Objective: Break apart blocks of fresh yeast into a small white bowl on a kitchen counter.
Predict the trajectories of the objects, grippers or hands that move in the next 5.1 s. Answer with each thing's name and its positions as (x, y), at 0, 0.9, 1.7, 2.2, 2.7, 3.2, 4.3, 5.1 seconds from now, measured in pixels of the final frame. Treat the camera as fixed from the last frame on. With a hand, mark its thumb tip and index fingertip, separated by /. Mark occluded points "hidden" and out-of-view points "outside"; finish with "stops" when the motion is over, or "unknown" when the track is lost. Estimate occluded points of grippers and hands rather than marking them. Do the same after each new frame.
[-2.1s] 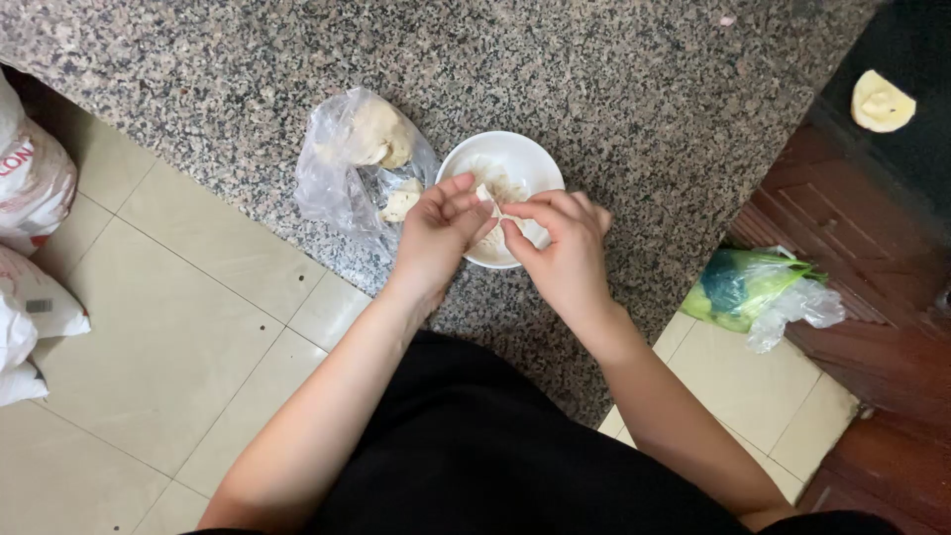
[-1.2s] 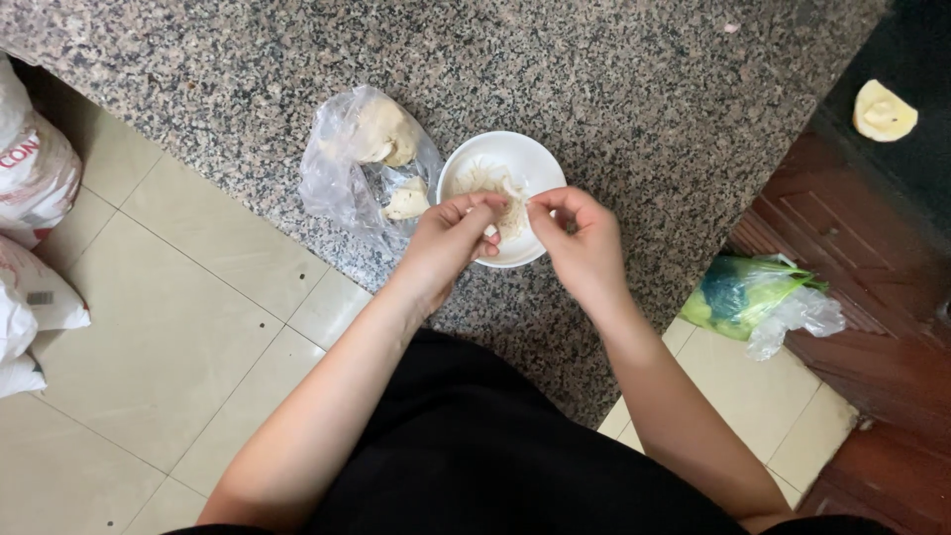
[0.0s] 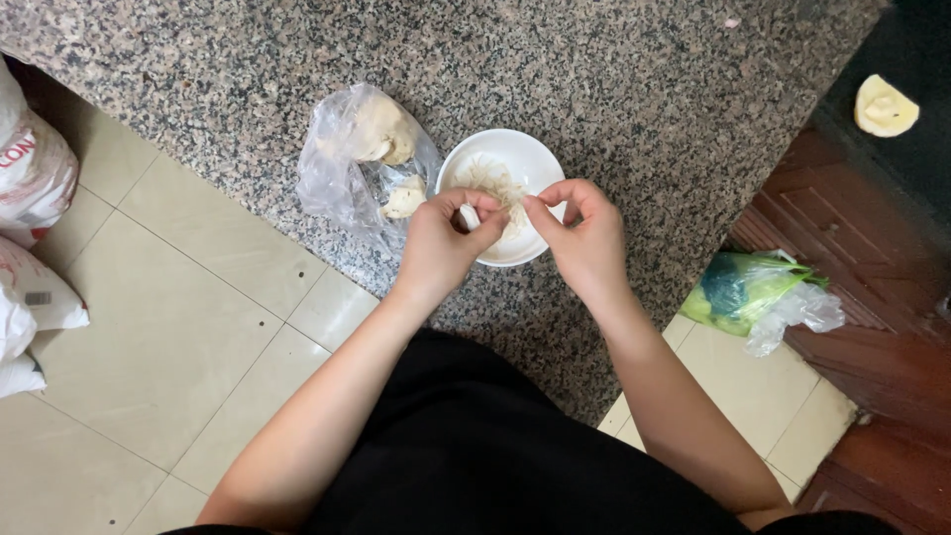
small white piece of yeast: (470, 217) hidden hidden hidden (502, 198) hidden (497, 202) (498, 205)
left hand: (501, 223)/(496, 214) (484, 204)/(476, 196) (468, 220)/(477, 199) (466, 217)/(474, 200) (489, 214)/(494, 202) (490, 214)/(494, 202) (489, 217)/(493, 202) (498, 223)/(493, 209)
right hand: (527, 206)/(537, 204) (526, 208)/(520, 203) (504, 241)/(504, 237) (496, 250)/(504, 238) (510, 208)/(505, 197) (518, 207)/(517, 197) (527, 206)/(530, 195) (505, 221)/(508, 219)

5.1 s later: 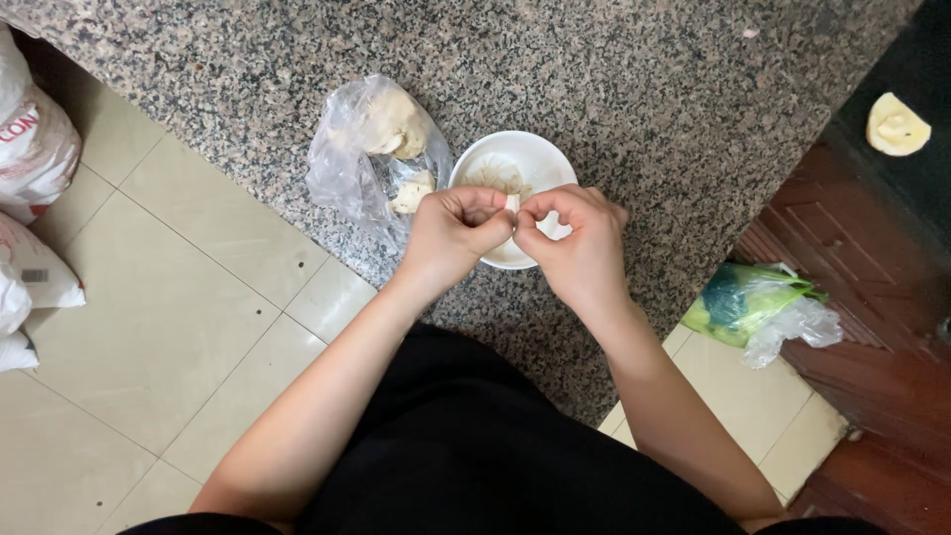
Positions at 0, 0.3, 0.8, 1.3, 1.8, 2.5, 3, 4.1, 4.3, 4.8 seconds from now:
small white piece of yeast: (513, 204) (511, 203) (512, 205) (486, 215) (484, 214) (490, 218) (480, 210) (521, 206) (529, 201) (513, 200)
left hand: (511, 222)/(506, 207) (504, 219)/(513, 207) (506, 218)/(514, 201) (510, 216)/(521, 212) (513, 217)/(513, 211) (516, 222)/(519, 218) (507, 222)/(507, 202) (517, 225)/(520, 189) (518, 212)/(518, 188) (505, 213)/(513, 202)
right hand: (519, 220)/(523, 219) (554, 205)/(546, 198) (530, 218)/(534, 215) (545, 208)/(541, 205) (524, 217)/(523, 209) (542, 211)/(537, 207) (529, 217)/(525, 207) (526, 216)/(525, 212) (534, 214)/(534, 208) (560, 203)/(553, 200)

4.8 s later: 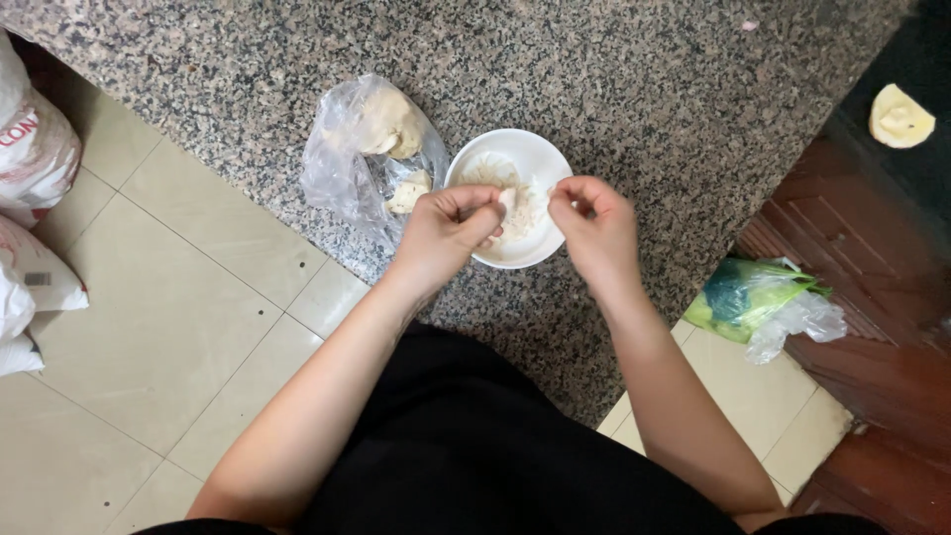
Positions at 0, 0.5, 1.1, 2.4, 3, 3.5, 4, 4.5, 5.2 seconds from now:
small white piece of yeast: (507, 199) (511, 199) (505, 198) (511, 208) stops
left hand: (500, 212)/(507, 201) (506, 220)/(505, 208) (502, 214)/(505, 206) (509, 227)/(506, 216) (515, 234)/(516, 223) (507, 225)/(506, 215) stops
right hand: (555, 202)/(548, 198) (520, 214)/(521, 209) (548, 194)/(552, 189) (525, 223)/(527, 213) (553, 207)/(553, 202) (523, 219)/(524, 210) (559, 201)/(555, 195) (527, 224)/(530, 219) (529, 225)/(529, 218)

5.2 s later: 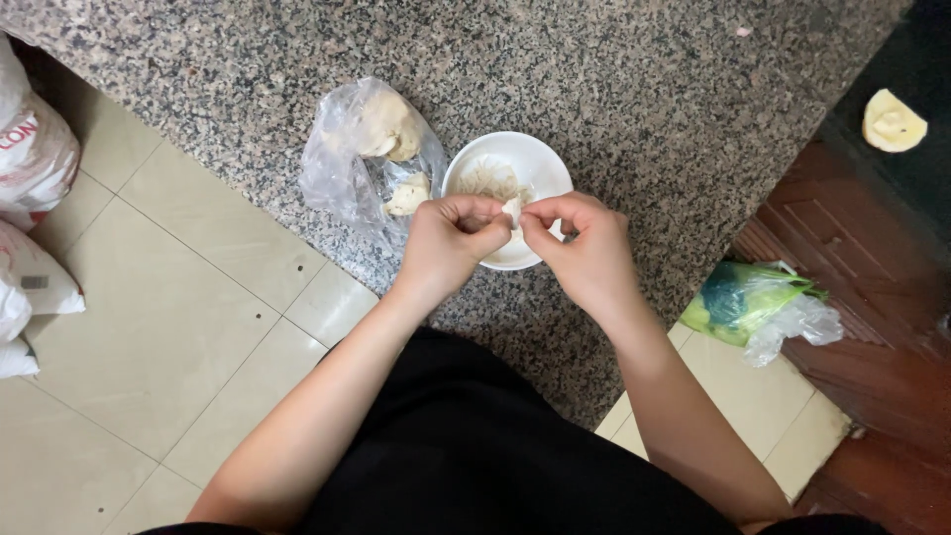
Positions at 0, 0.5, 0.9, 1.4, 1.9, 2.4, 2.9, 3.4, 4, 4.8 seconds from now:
right hand: (525, 225)/(526, 218) (546, 207)/(545, 199) (523, 221)/(523, 217) (545, 208)/(544, 204) (520, 222)/(521, 215) (527, 224)/(527, 219) (568, 201)/(567, 197) (524, 225)/(528, 219) (560, 203)/(559, 200) (521, 221)/(522, 212)

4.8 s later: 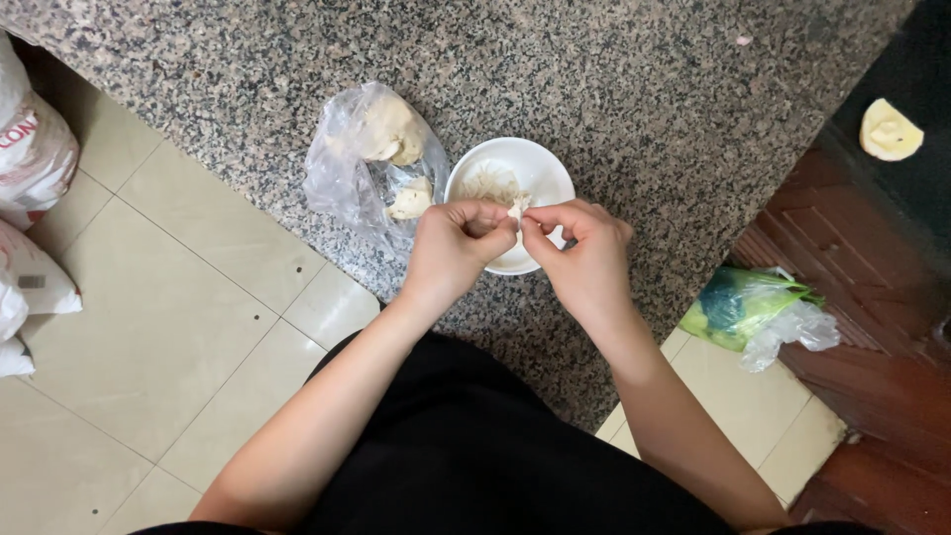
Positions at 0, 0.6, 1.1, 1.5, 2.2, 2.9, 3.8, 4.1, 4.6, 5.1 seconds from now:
right hand: (524, 226)/(526, 217) (528, 230)/(531, 230) (556, 214)/(558, 210) (528, 227)/(533, 224) (567, 202)/(568, 198) (534, 225)/(540, 225) (531, 217)/(527, 208) (525, 221)/(527, 218) (527, 216)/(527, 216) (526, 227)/(524, 223)

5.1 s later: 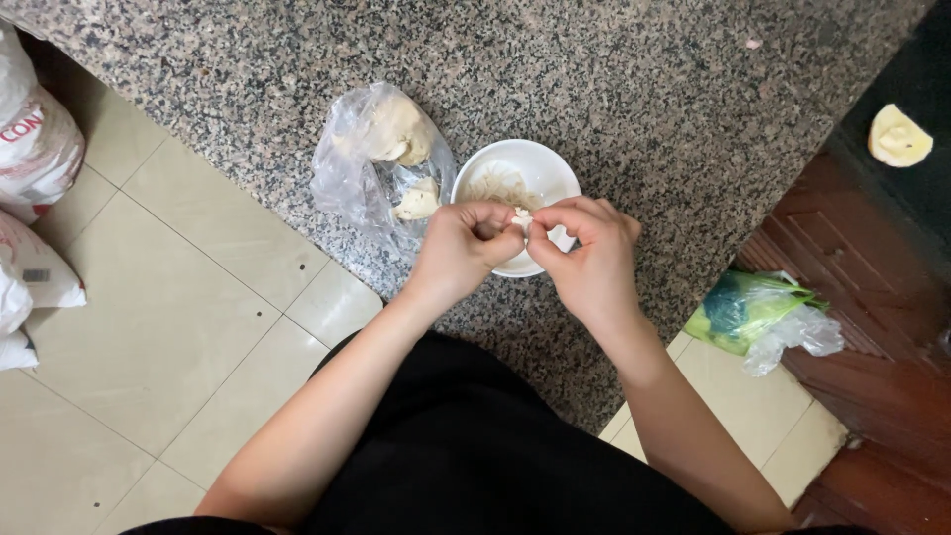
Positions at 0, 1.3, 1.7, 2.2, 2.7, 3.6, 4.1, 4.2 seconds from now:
right hand: (532, 228)/(530, 225) (536, 236)/(536, 234) (534, 233)/(534, 233) (531, 235)/(527, 231) (542, 223)/(543, 214) (532, 238)/(533, 236) (566, 213)/(561, 209) (559, 215)/(554, 213)

